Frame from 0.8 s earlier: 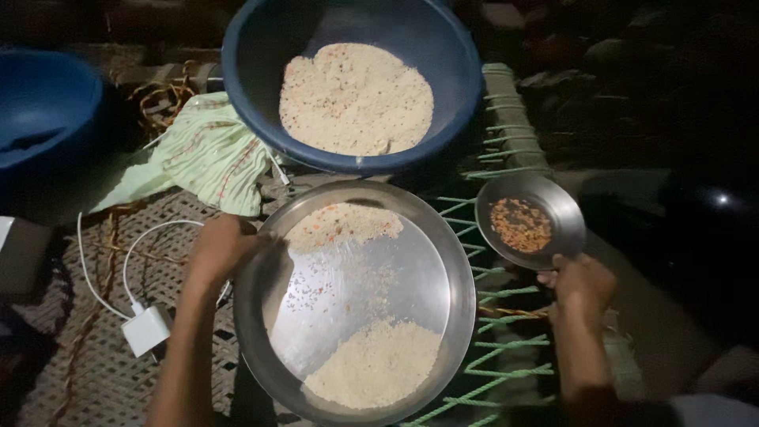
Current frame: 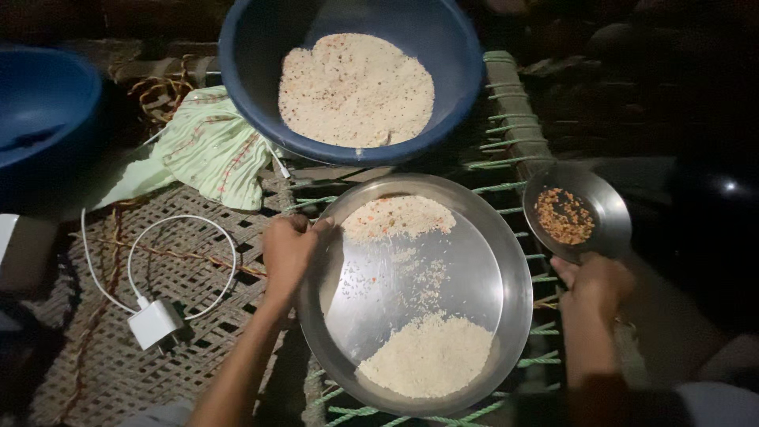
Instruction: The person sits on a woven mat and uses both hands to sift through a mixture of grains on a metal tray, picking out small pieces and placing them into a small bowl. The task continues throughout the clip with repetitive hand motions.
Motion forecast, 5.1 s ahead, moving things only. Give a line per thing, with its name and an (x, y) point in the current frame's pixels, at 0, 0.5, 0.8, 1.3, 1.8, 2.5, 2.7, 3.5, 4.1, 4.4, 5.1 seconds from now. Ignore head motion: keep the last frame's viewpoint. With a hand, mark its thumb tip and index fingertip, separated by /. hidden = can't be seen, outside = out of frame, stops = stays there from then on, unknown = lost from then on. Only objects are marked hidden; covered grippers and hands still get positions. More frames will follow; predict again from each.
left hand: (327, 220)/(312, 243) (331, 219)/(317, 242) (334, 222)/(314, 239) (333, 232)/(315, 231) (333, 232)/(317, 232) (332, 232)/(319, 229) (333, 232)/(320, 229) (327, 236)/(312, 232) (327, 235)/(314, 231) (330, 234)/(316, 231) (333, 228)/(321, 226)
right hand: (593, 252)/(593, 258) (592, 266)/(590, 261) (453, 275)/(453, 269) (442, 295)/(444, 287) (441, 291)/(440, 290) (440, 290)/(445, 286) (438, 291)/(440, 287) (441, 286)/(438, 287) (422, 304)/(428, 303) (423, 309)/(431, 307) (448, 269)/(438, 268)

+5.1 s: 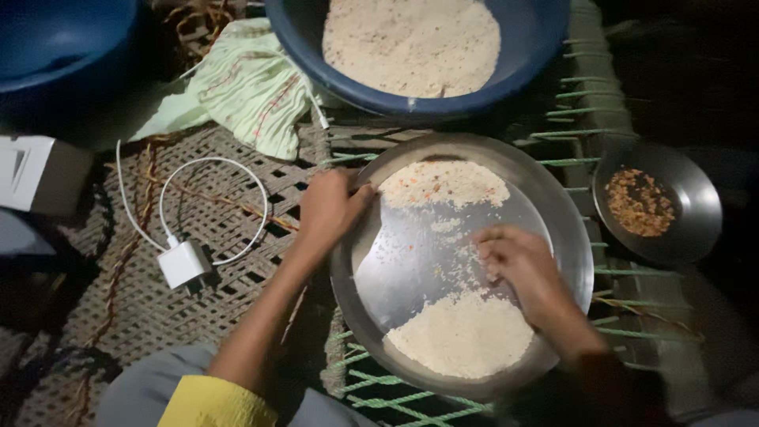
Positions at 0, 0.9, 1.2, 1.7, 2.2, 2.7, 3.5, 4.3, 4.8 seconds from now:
right hand: (489, 250)/(478, 247) (481, 260)/(483, 254) (481, 258)/(481, 249) (476, 254)/(487, 254) (481, 256)/(484, 252) (476, 268)/(482, 264) (480, 270)/(478, 261) (487, 265)/(487, 259) (477, 263)/(483, 264)

